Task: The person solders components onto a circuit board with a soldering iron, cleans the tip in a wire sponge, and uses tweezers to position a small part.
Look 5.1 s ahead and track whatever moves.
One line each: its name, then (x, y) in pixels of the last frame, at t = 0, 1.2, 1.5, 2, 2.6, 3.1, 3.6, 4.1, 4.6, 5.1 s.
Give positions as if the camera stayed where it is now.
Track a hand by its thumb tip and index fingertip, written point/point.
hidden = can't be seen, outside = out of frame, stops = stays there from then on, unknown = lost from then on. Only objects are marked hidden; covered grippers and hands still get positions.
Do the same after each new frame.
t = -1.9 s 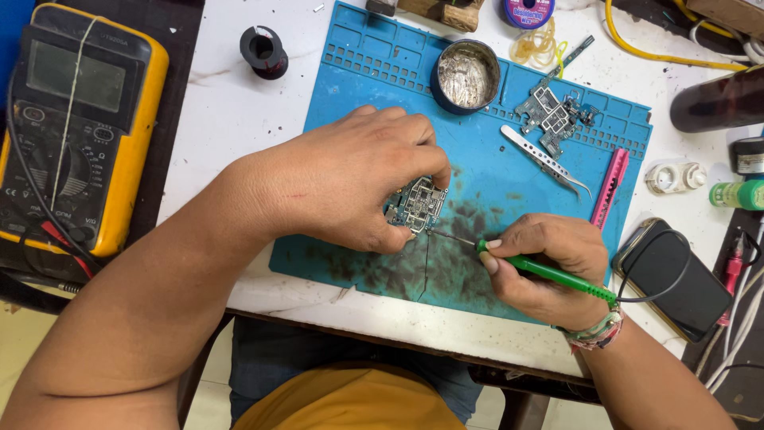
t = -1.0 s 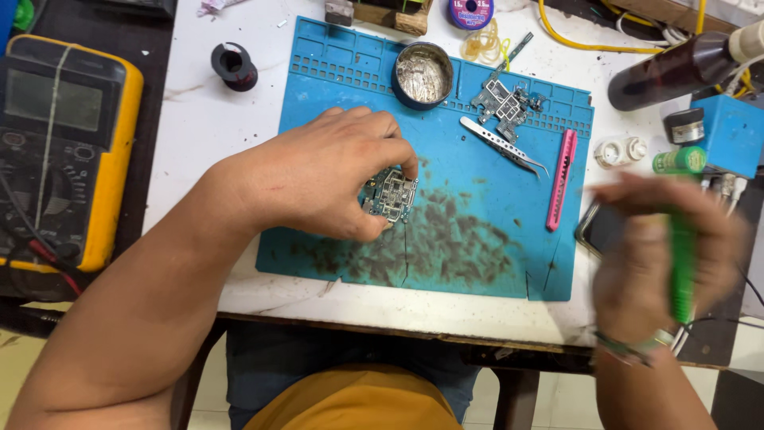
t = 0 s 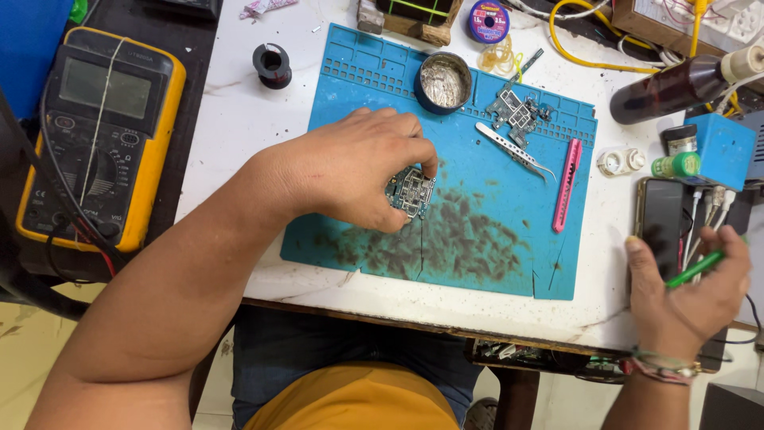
green soldering iron: (698, 268) (545, 210) (524, 229) (514, 241) (512, 246) (512, 246) (514, 247) (512, 246) (513, 244) (535, 218)
right hand: (639, 246)/(709, 237) (526, 198)/(517, 196) (487, 225)/(494, 223) (478, 234)/(488, 228) (476, 238)/(487, 235) (476, 238)/(487, 235) (476, 240)/(486, 235) (476, 237)/(486, 232) (477, 233)/(486, 230) (501, 201)/(511, 202)

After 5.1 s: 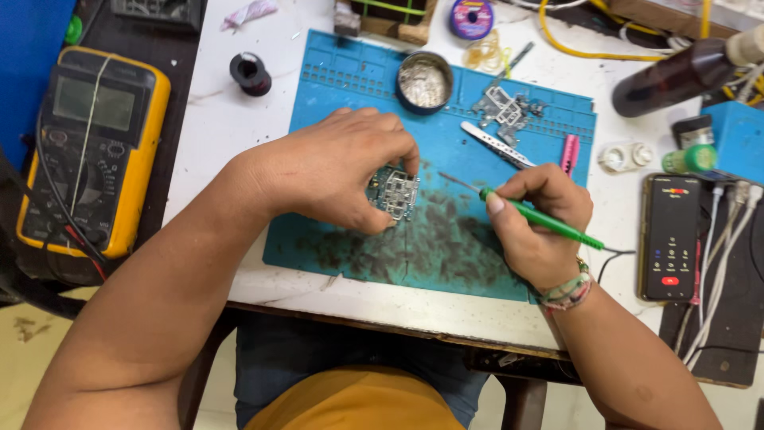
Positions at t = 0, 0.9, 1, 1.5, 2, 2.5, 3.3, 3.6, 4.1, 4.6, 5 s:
green soldering iron: (530, 214) (544, 204) (527, 199) (505, 185) (504, 184) (505, 186) (520, 214) (512, 238) (498, 256) (496, 253) (493, 259)
small circuit board: (394, 193) (382, 212) (382, 212) (382, 212) (382, 212) (382, 212) (382, 212) (391, 207) stops
round metal tip-cleaning tin: (424, 82) (440, 150) (440, 150) (439, 149) (438, 149) (440, 149) (411, 107) stops
left hand: (376, 222)/(405, 174) (431, 191)/(432, 118) (430, 191)/(431, 118) (428, 186)/(424, 121) (426, 186)/(423, 121) (429, 185)/(424, 122) (398, 161)/(405, 97) (377, 235)/(394, 187) (376, 237)/(391, 186) (375, 238)/(394, 185) (376, 241)/(388, 189)
right hand: (494, 197)/(505, 198) (507, 179)/(517, 173) (494, 179)/(503, 173) (470, 172)/(479, 157) (474, 170)/(483, 158) (473, 171)/(484, 158) (487, 199)/(494, 188) (469, 231)/(479, 224) (455, 249)/(465, 242) stops

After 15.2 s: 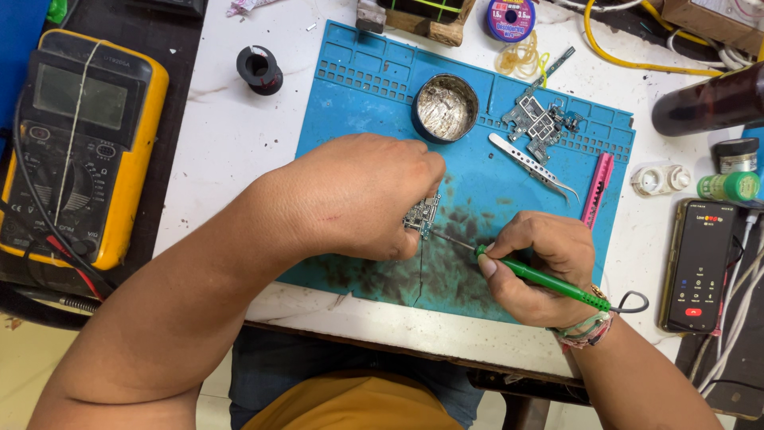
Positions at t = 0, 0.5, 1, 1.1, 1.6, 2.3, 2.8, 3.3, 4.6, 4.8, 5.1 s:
green soldering iron: (531, 274) (531, 274) (532, 273) (532, 273) (533, 271) (534, 269) (534, 270) (530, 268) (530, 265) stops
right hand: (489, 261)/(500, 257) (491, 260)/(500, 257) (490, 259)/(499, 256) (490, 259)/(499, 256) (489, 257)/(499, 256) (493, 252)/(504, 250) (492, 254)/(503, 252) (489, 253)/(499, 251) (490, 247)/(500, 246) stops

